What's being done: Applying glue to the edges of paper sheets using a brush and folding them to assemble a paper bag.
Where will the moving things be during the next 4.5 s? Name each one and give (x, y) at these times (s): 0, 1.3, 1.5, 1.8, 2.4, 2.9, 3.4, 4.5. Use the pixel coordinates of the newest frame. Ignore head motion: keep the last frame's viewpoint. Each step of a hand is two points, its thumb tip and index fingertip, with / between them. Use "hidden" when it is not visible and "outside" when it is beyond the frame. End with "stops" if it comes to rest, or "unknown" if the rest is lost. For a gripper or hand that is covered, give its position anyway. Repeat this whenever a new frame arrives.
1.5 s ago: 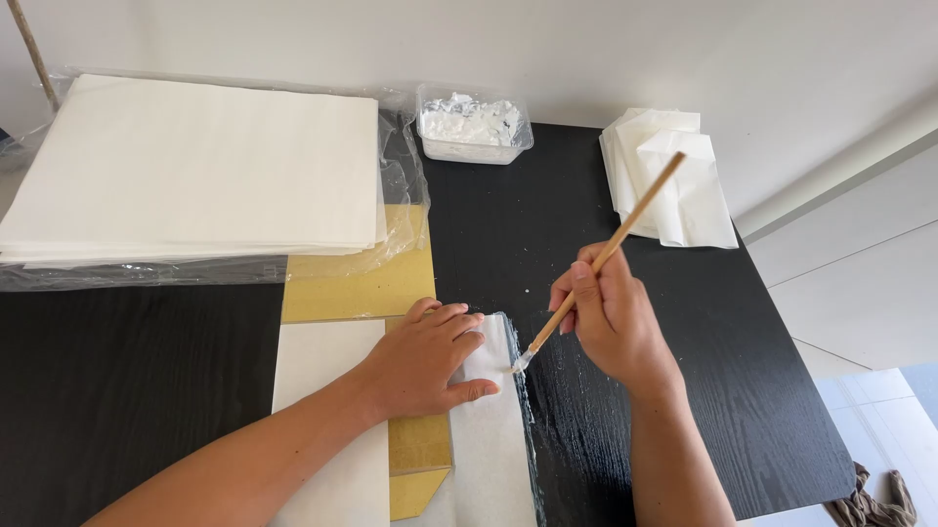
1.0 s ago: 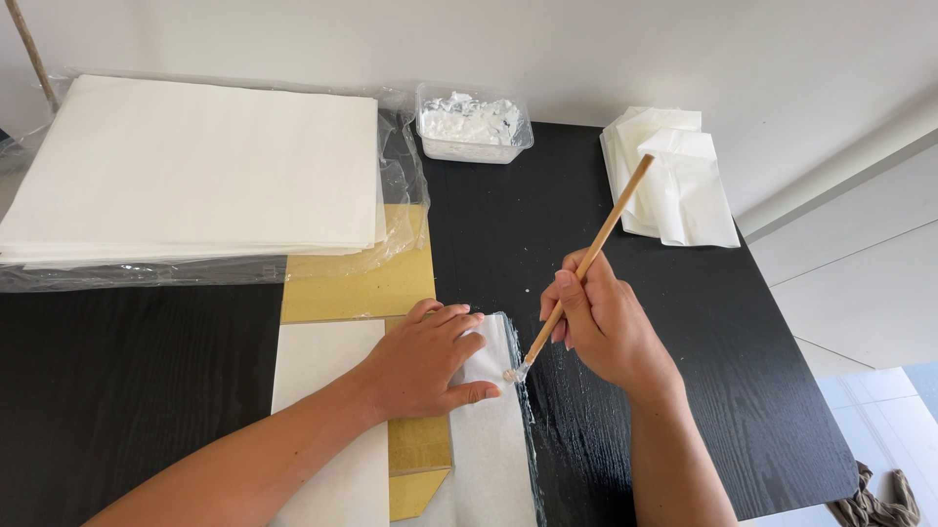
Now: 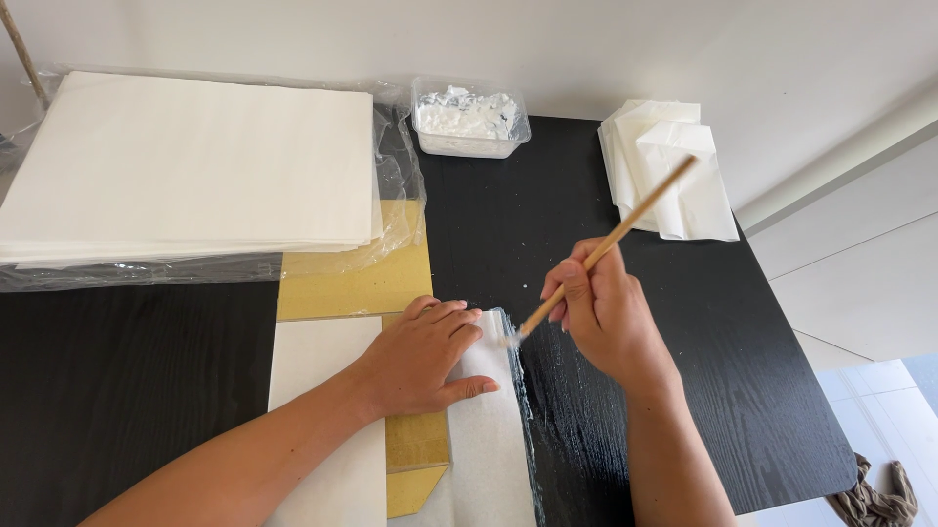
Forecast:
wooden-handled glue brush: (599, 253) (615, 244) (584, 267) (632, 245) (619, 248) (612, 251) (646, 261) outside
right hand: (569, 260)/(568, 267) (587, 251)/(584, 255) (567, 271)/(562, 283) (603, 248)/(593, 253) (591, 254)/(586, 261) (590, 257)/(583, 265) (589, 305)/(597, 280) (561, 465)/(567, 455)

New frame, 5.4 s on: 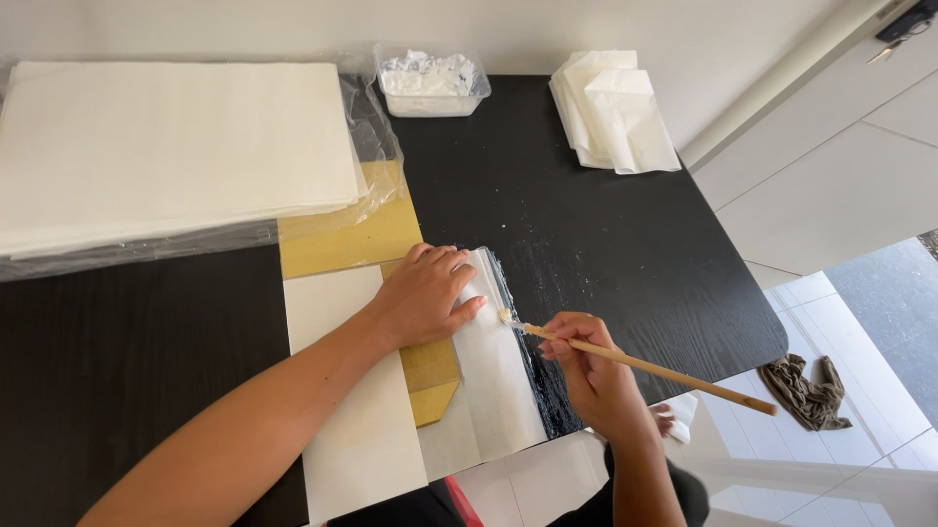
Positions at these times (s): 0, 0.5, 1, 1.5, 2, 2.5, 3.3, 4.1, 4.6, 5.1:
wooden-handled glue brush: (638, 363) (638, 343) (680, 362) (679, 360) (682, 388) (702, 416) (710, 429) (646, 431) (670, 462) (719, 435)
right hand: (558, 345)/(555, 337) (559, 327)/(559, 325) (584, 344)/(581, 345) (588, 366)/(585, 370) (585, 378)/(585, 384) (601, 387)/(592, 382) (606, 408)/(597, 404) (572, 381)/(593, 388) (586, 427)/(609, 438) (609, 396)/(615, 396)

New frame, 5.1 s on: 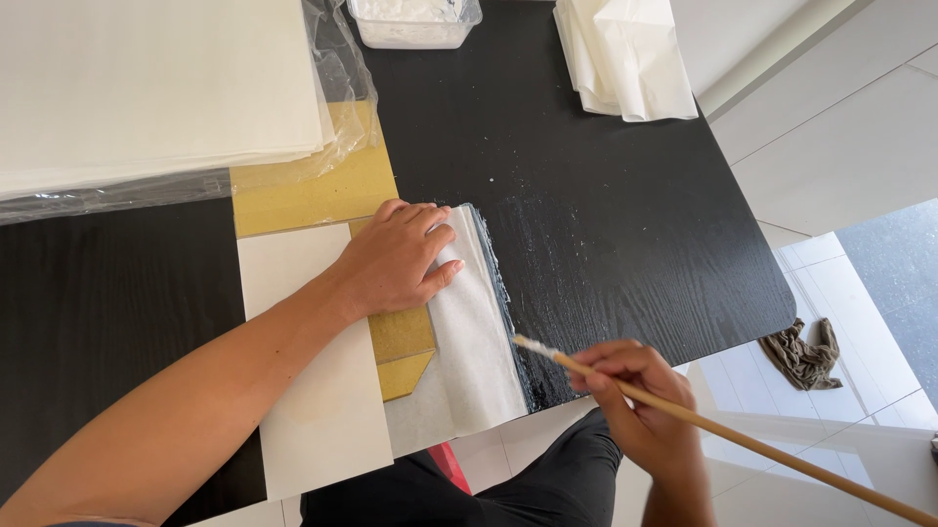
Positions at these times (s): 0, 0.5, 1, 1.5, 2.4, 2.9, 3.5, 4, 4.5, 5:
wooden-handled glue brush: (712, 426) (661, 332) (708, 397) (665, 412) (706, 341) hidden (597, 381) (668, 480) (763, 310) outside
left hand: (457, 265)/(448, 242) (458, 266)/(447, 243) (457, 265)/(450, 240) (457, 266)/(448, 242) (456, 269)/(452, 240) (458, 272)/(453, 243) (460, 266)/(451, 243) (462, 260)/(443, 244) (463, 242)/(445, 212) (452, 231)/(428, 196)
right hand: (593, 378)/(599, 377) (559, 338)/(559, 330) (589, 408)/(593, 413) (551, 361)/(543, 360) (558, 305)/(571, 297) (498, 230)/(499, 224) (530, 301)/(527, 294) (577, 423)/(571, 426) (629, 355)/(612, 346) (592, 36)/(591, 41)

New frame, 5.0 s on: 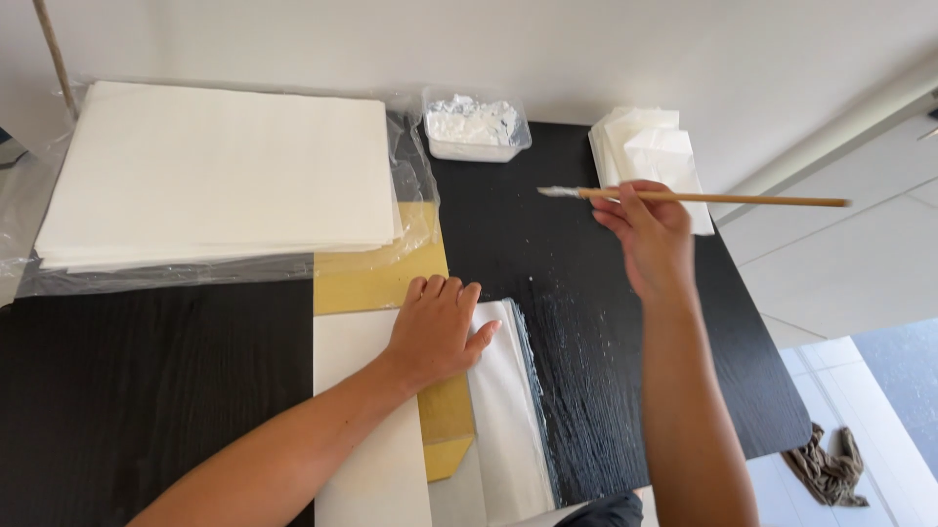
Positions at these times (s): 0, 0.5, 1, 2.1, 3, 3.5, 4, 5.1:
wooden-handled glue brush: (695, 198) (552, 113) (493, 113) (493, 113) (518, 141) (499, 132) (521, 143) (521, 143)
white paper sheet: (425, 417) (422, 388) (417, 402) (424, 419) (425, 405) (426, 398) (425, 407) (426, 423)
left hand: (495, 326)/(475, 292) (500, 315)/(481, 296) (490, 300)/(473, 274) (473, 315)/(470, 265) (468, 315)/(484, 287) (461, 303)/(479, 285) (457, 302)/(475, 285) (383, 464)/(364, 346)
right hand: (625, 185)/(624, 187) (536, 124)/(550, 127) (492, 250)/(497, 243) (487, 315)/(478, 293) (559, 188)/(560, 187) (539, 150)/(535, 145) (547, 214)/(551, 194) (582, 395)/(517, 375)

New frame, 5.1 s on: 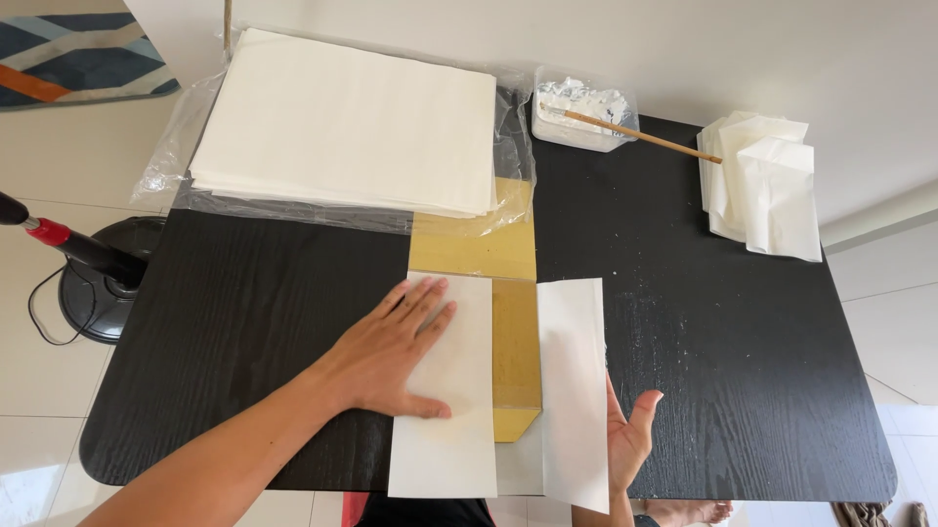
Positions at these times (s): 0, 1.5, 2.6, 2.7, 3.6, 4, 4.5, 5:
white paper sheet: (498, 386) (472, 380) (473, 378) (473, 376) (479, 384) (479, 391) (480, 401) (478, 401)
left hand: (450, 415)/(456, 303) (459, 425)/(463, 313) (458, 413)/(462, 294) (455, 435)/(451, 313) (465, 492)/(455, 411) (446, 472)/(457, 416) (444, 432)/(457, 399) (403, 449)/(432, 399)
right hand: (657, 392)/(591, 360) (499, 270)/(481, 292) (492, 515)/(492, 440) (490, 512)/(499, 416) (526, 466)/(515, 406) (532, 468)/(511, 409) (508, 451)/(512, 397) (507, 479)/(498, 421)

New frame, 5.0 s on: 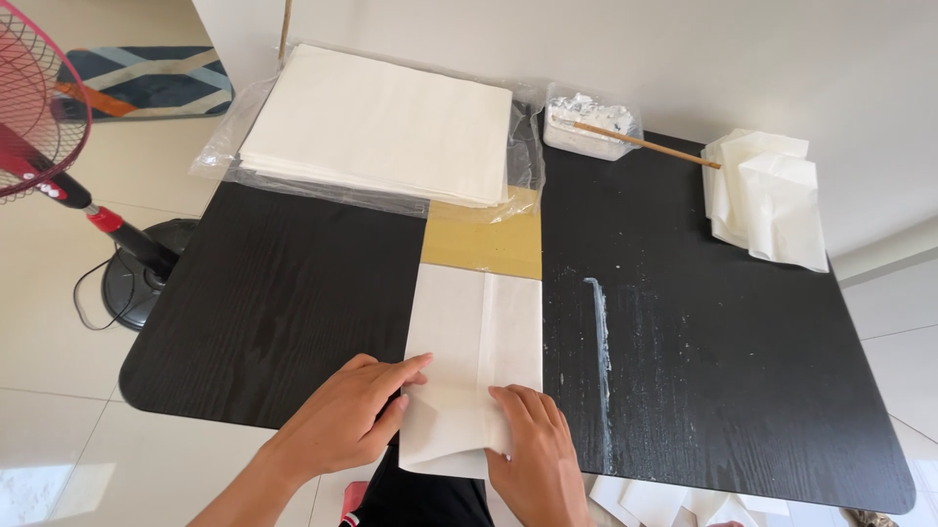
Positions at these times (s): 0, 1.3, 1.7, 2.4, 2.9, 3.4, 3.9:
left hand: (400, 400)/(431, 358) (444, 402)/(459, 368) (460, 366)/(455, 338) (468, 347)/(478, 316) (463, 362)/(484, 313) (480, 358)/(485, 321) (476, 334)/(454, 337)
right hand: (500, 449)/(494, 391) (512, 421)/(517, 379) (493, 402)/(512, 356) (499, 383)/(504, 350) (502, 390)/(506, 355) (511, 377)/(501, 350) (504, 383)/(510, 341)

